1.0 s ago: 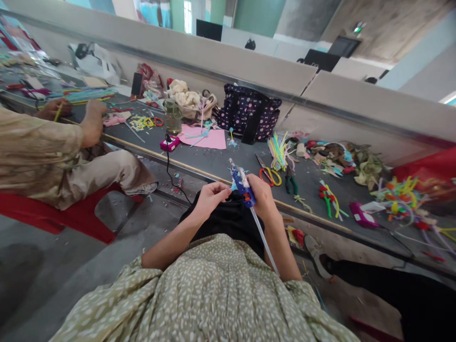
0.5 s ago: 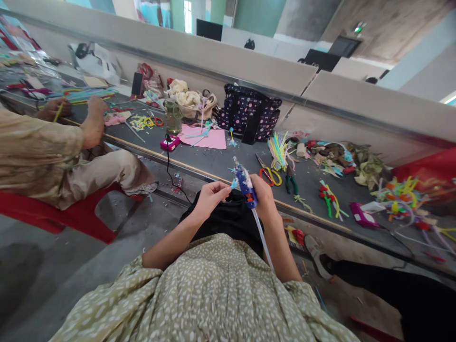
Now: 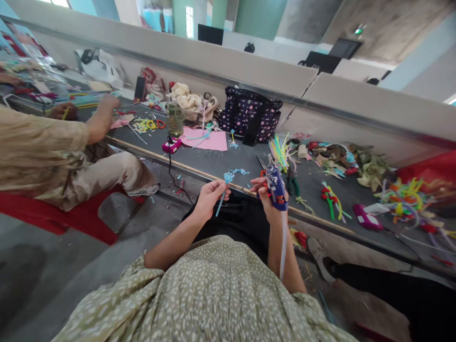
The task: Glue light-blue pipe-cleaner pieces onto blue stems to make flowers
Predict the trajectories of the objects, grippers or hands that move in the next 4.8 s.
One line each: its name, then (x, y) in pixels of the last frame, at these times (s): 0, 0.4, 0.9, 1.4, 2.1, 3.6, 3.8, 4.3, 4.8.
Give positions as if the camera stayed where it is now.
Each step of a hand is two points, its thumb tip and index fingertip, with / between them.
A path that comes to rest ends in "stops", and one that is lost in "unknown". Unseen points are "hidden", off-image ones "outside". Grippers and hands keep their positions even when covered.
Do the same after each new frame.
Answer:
blue hot glue gun: (276, 185) (268, 183) (268, 186) (280, 190) (253, 207) stops
right hand: (259, 188)/(259, 185) (256, 185)/(258, 186) (260, 188)/(256, 192) (270, 198)/(272, 195) (240, 217)/(244, 213) (239, 212)/(249, 218) stops

